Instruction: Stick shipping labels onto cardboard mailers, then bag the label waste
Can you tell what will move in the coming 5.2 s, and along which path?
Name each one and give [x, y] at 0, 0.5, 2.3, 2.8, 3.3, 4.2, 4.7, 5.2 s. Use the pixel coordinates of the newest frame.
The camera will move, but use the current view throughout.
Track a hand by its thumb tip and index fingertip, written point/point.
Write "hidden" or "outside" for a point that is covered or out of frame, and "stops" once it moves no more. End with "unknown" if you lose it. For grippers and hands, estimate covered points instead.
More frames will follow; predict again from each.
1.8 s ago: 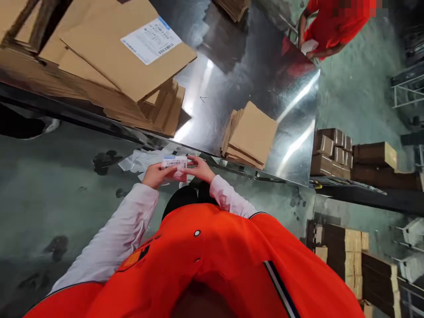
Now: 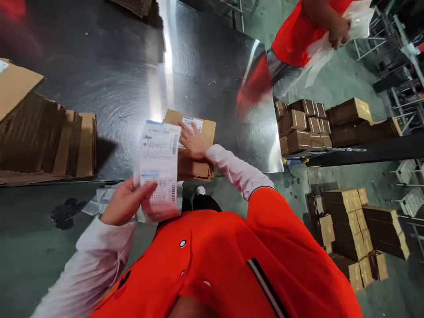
strip of white shipping labels: [159, 168] [160, 119] [176, 186] [159, 137] [181, 158] [182, 161] [162, 189] [172, 185]
flat brown cardboard mailer: [189, 141] [193, 134] [243, 143] [243, 143] hidden hidden hidden hidden
flat brown cardboard mailer: hidden hidden [176, 144] [182, 144] [241, 145] stops
flat brown cardboard mailer: hidden hidden hidden hidden [182, 149] [182, 149] [182, 149] [193, 147]
left hand: [161, 183]/[156, 179] [161, 139]/[160, 135] [176, 195]/[173, 192] [156, 144]/[156, 146] [186, 173]/[180, 170] [190, 173]/[188, 171] [164, 201]/[164, 201] unknown
right hand: [174, 152]/[170, 137] [209, 143]/[215, 134] [169, 131]/[166, 114] [197, 154]/[207, 143] unknown

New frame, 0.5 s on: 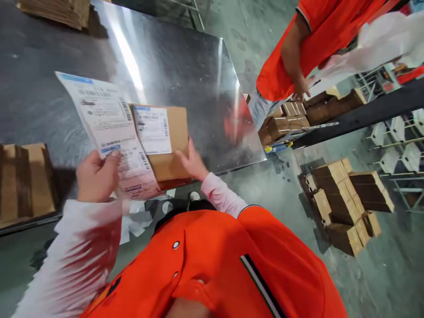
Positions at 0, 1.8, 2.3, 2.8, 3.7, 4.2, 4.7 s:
strip of white shipping labels: [114, 134] [151, 200] [121, 153] [145, 170] [154, 173] [135, 207] [145, 200]
flat brown cardboard mailer: [159, 143] [216, 141] [216, 141] hidden hidden hidden hidden
flat brown cardboard mailer: hidden [146, 157] [153, 155] [217, 143] stops
flat brown cardboard mailer: hidden hidden hidden [153, 161] [153, 161] [153, 161] [164, 156]
left hand: [120, 155]/[119, 152] [150, 210]/[151, 207] [119, 162]/[120, 163] [153, 185]/[149, 183] [161, 184]/[162, 182] [139, 219]/[142, 219] unknown
right hand: [178, 148]/[186, 138] [134, 145]/[127, 127] [170, 162]/[181, 148] unknown

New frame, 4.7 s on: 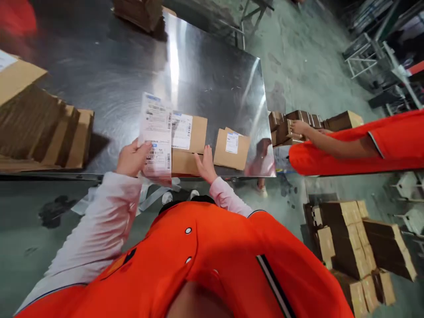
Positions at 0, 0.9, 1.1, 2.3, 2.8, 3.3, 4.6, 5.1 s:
strip of white shipping labels: [157, 179] [176, 172] [175, 164] [159, 144] [160, 142] [172, 166] [140, 167] [159, 123]
flat brown cardboard mailer: [184, 145] [232, 149] [232, 149] [232, 149] hidden hidden hidden hidden
flat brown cardboard mailer: hidden [171, 145] [171, 145] [179, 151] [234, 151] [232, 149] [232, 149] hidden
flat brown cardboard mailer: hidden hidden hidden hidden [176, 148] [176, 148] [176, 148] [210, 135]
right hand: [195, 152]/[203, 145] [176, 163]/[175, 163] [174, 142]/[176, 142] [194, 158]/[200, 149] [236, 148]/[237, 147] [173, 173]/[179, 148] [169, 176]/[161, 166] [227, 143]/[227, 140]

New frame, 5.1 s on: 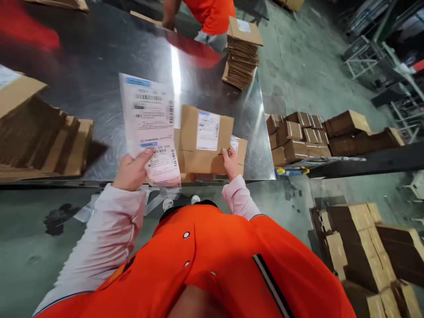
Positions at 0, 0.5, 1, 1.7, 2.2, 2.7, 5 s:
strip of white shipping labels: [151, 131] [167, 176] [168, 174] [161, 166] [157, 161] [180, 162] [158, 161]
flat brown cardboard mailer: [206, 141] [230, 155] [230, 155] [230, 155] [230, 155] hidden hidden
flat brown cardboard mailer: hidden [170, 153] [170, 153] [170, 153] [175, 155] [231, 157] hidden
flat brown cardboard mailer: hidden hidden hidden hidden hidden [164, 155] [227, 154]
left hand: [156, 152]/[155, 151] [169, 178]/[165, 173] [173, 176]/[171, 174] unknown
right hand: [222, 148]/[222, 145] [163, 183]/[163, 178] [166, 153]/[168, 153] [165, 149]/[164, 135] [189, 161]/[200, 154] unknown

